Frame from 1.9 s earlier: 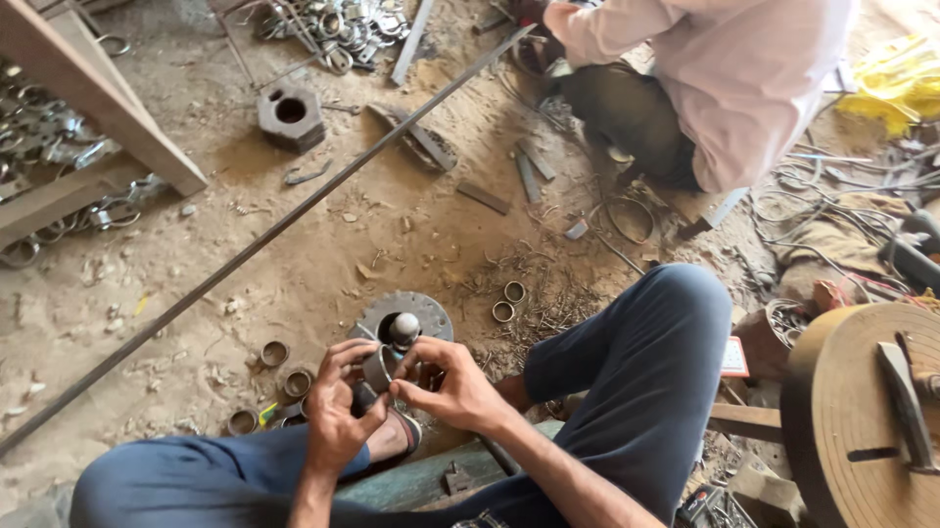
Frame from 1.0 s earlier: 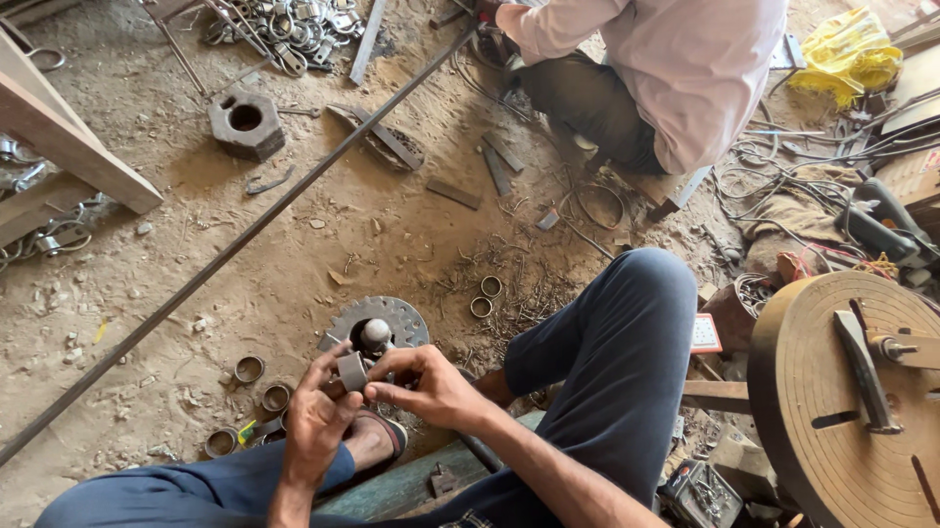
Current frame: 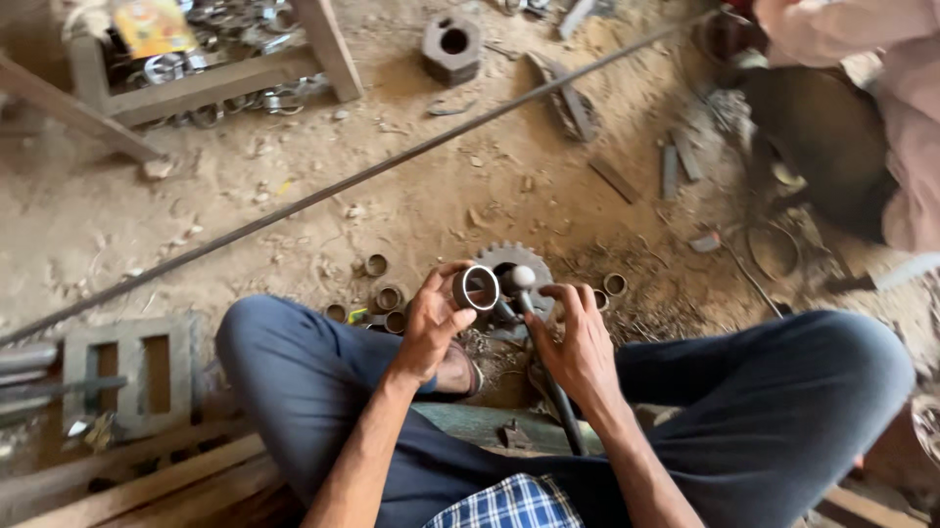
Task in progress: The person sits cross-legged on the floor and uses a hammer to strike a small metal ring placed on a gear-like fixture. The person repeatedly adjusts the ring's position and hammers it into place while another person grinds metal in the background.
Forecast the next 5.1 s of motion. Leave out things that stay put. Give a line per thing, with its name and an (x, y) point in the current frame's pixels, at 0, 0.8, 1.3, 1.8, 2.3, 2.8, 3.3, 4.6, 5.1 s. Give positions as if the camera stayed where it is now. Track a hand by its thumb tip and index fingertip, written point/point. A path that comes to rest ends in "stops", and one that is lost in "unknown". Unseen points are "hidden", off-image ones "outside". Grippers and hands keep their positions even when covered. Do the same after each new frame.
wide metal ring: (476, 287) (438, 277) (435, 276) (430, 274) (438, 268) (449, 269) (465, 278) (480, 294) (465, 283)
ball-peen hammer: (532, 312) (509, 301) (508, 293) (525, 292) (541, 329) (541, 329) (536, 319) (527, 285) (538, 293)
toothed metal gear: (510, 279) (482, 299) (478, 294) (489, 299) (507, 292) stops
left hand: (472, 313)/(469, 262) (444, 282)/(431, 256) (440, 280)/(430, 259) (427, 278)/(413, 265) (431, 282)/(426, 282) (448, 282)/(438, 265) (447, 289)/(461, 260) (500, 312)/(469, 275) (485, 297)/(452, 256)
right hand: (532, 318)/(548, 291) (497, 339)/(511, 278) (508, 340)/(504, 304) (510, 341)/(504, 313) (469, 393)/(475, 377) (468, 442)/(463, 434) (535, 342)/(556, 308) (530, 328)/(529, 279) (541, 335)/(545, 287)

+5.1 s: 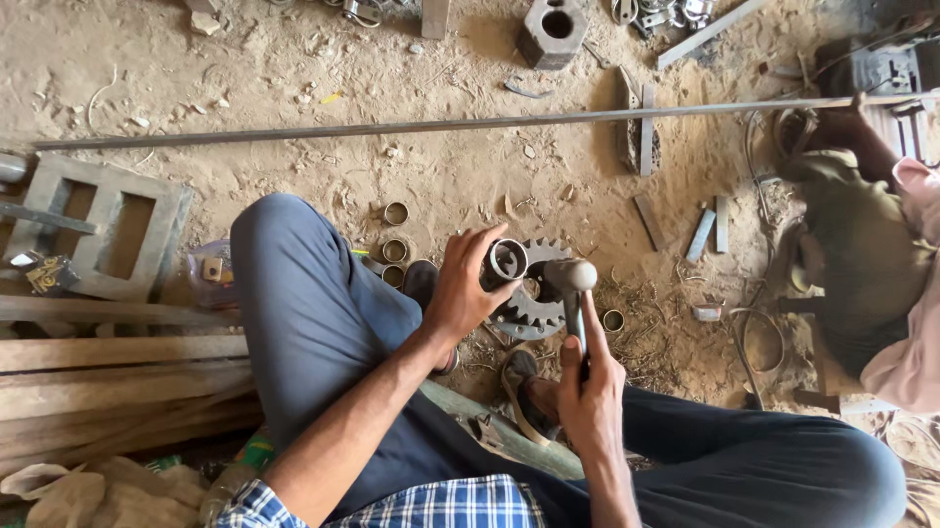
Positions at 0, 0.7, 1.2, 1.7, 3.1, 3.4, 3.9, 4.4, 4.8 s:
wide metal ring: (505, 261) (516, 266) (512, 262) (507, 263) (480, 253) (498, 252) (522, 266) (519, 262) (509, 268)
ball-peen hammer: (574, 298) (564, 288) (561, 286) (557, 290) (531, 270) (542, 268) (565, 283) (579, 280) (560, 283)
left hand: (519, 283)/(504, 231) (517, 287)/(518, 239) (522, 287)/(505, 243) (517, 282)/(499, 242) (492, 276)/(486, 234) (514, 270)/(512, 232) (531, 288)/(521, 243) (529, 279)/(514, 241) (532, 283)/(516, 236)
right hand: (572, 339)/(591, 295) (562, 326)/(570, 278) (560, 328)/(570, 290) (560, 346)/(566, 284) (545, 331)/(561, 272) (553, 335)/(572, 271) (568, 328)/(581, 279) (579, 319)/(593, 276) (560, 313)/(572, 272)

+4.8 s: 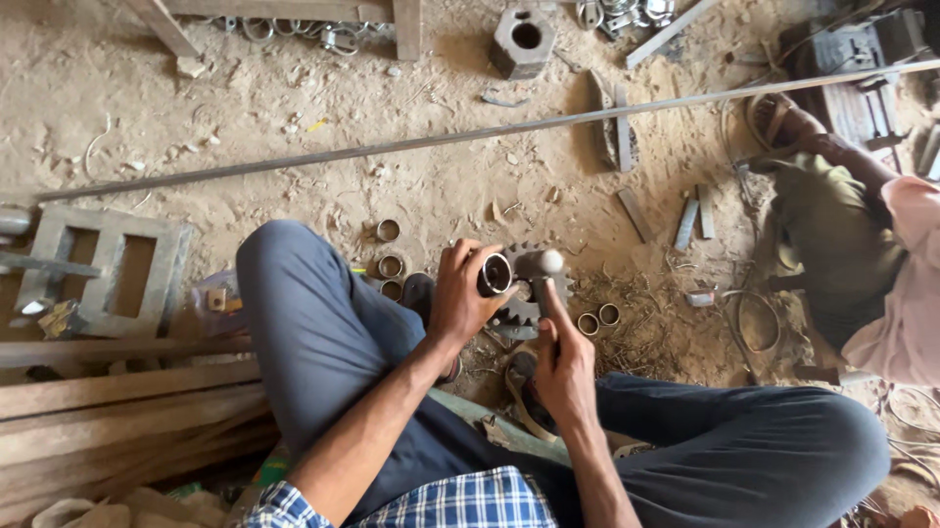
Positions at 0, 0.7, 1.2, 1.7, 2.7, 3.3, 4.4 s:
ball-peen hammer: (545, 285) (569, 278) (560, 271) (549, 275) (540, 261) (561, 266) (565, 270)
left hand: (519, 287)/(499, 243) (514, 293)/(496, 250) (512, 290)/(498, 249) (515, 288)/(492, 229) (515, 289)/(492, 233) (515, 293)/(493, 239) (519, 291)/(490, 219)
right hand: (546, 314)/(553, 273) (561, 318)/(573, 275) (553, 315)/(563, 266) (553, 314)/(561, 269) (549, 301)/(553, 256) (562, 305)/(569, 262) (558, 307)/(570, 263)

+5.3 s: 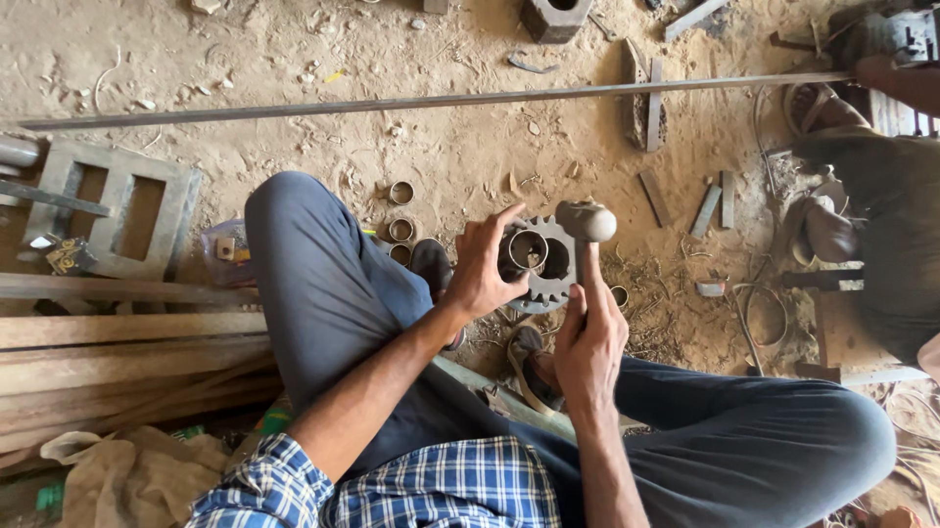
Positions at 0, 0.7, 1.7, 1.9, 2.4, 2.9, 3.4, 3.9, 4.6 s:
ball-peen hammer: (587, 248) (562, 252) (553, 249) (564, 244) (578, 250) (571, 254) (555, 256) (540, 263) (566, 262)
left hand: (530, 277)/(519, 204) (532, 279)/(521, 207) (531, 282)/(512, 204) (535, 282)/(517, 205) (535, 281)/(505, 195) (537, 278)/(505, 192) stops
right hand: (576, 289)/(594, 243) (563, 291)/(575, 245) (553, 293)/(560, 243) (561, 290)/(569, 240) (571, 292)/(584, 247) (567, 296)/(575, 250) (552, 301)/(555, 253) (550, 306)/(551, 259) (568, 307)/(569, 260)

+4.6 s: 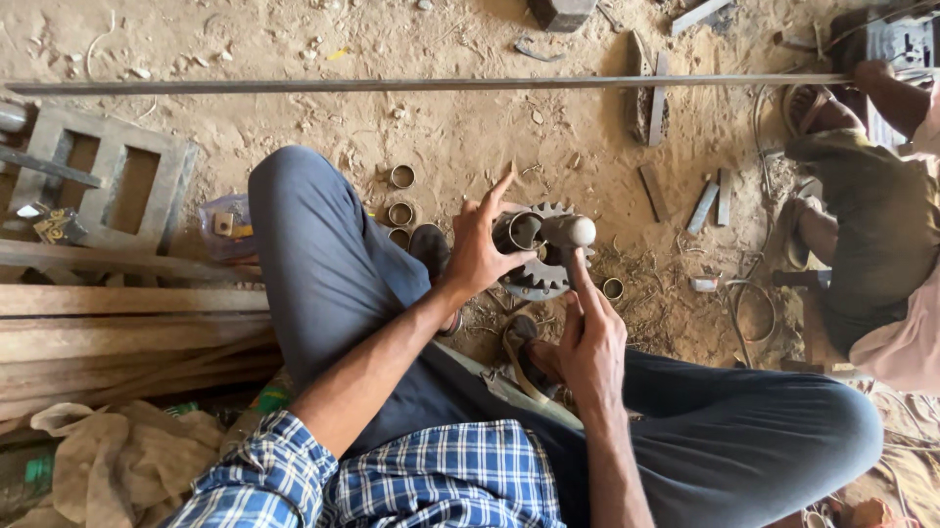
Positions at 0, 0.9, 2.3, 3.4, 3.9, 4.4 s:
wide metal ring: (521, 232) (530, 233) (526, 230) (511, 223) (508, 224) (492, 205)
ball-peen hammer: (573, 251) (581, 255) (591, 235) (610, 237) (583, 236) (576, 270)
left hand: (535, 259)/(509, 174) (535, 260)/(521, 190) (535, 245)/(528, 202) (522, 245)/(508, 203) (521, 247)/(509, 203) (506, 229)/(493, 180)
right hand: (572, 297)/(576, 250) (577, 300)/(588, 250) (559, 286)/(570, 237) (582, 289)/(599, 244) (560, 285)/(572, 236) (556, 316)/(595, 262)

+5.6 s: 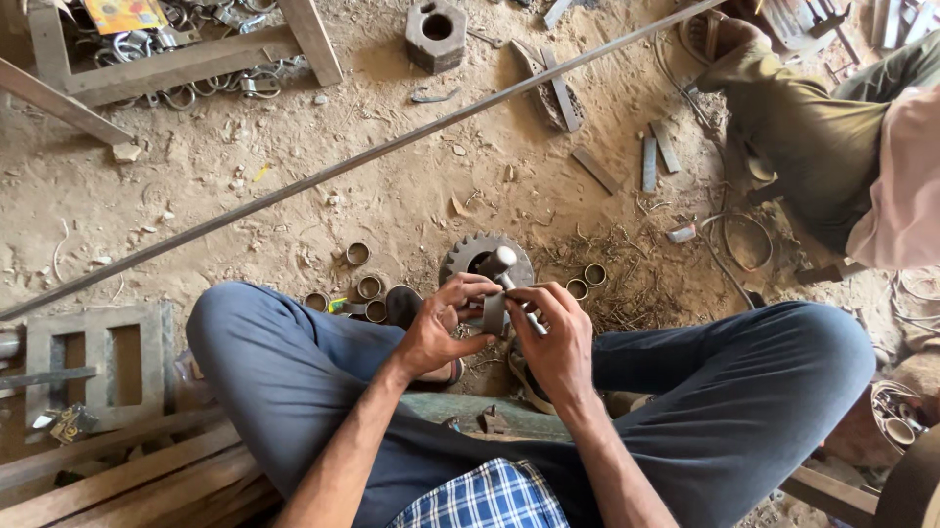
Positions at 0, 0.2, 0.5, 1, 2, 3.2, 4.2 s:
wide metal ring: (493, 312) (492, 314) (492, 314) (483, 295) (480, 290) (468, 289) (475, 293)
left hand: (493, 344)/(498, 291) (490, 345)/(497, 291) (489, 347)/(498, 294) (481, 319)/(487, 268) (466, 289)/(487, 277) (492, 315)/(476, 275) (495, 329)/(481, 263)
right hand: (511, 307)/(514, 290) (509, 307)/(511, 295) (509, 307)/(513, 294) (541, 293)/(545, 285) (487, 322)/(488, 306) (503, 314)/(493, 286) (503, 313)/(500, 299)

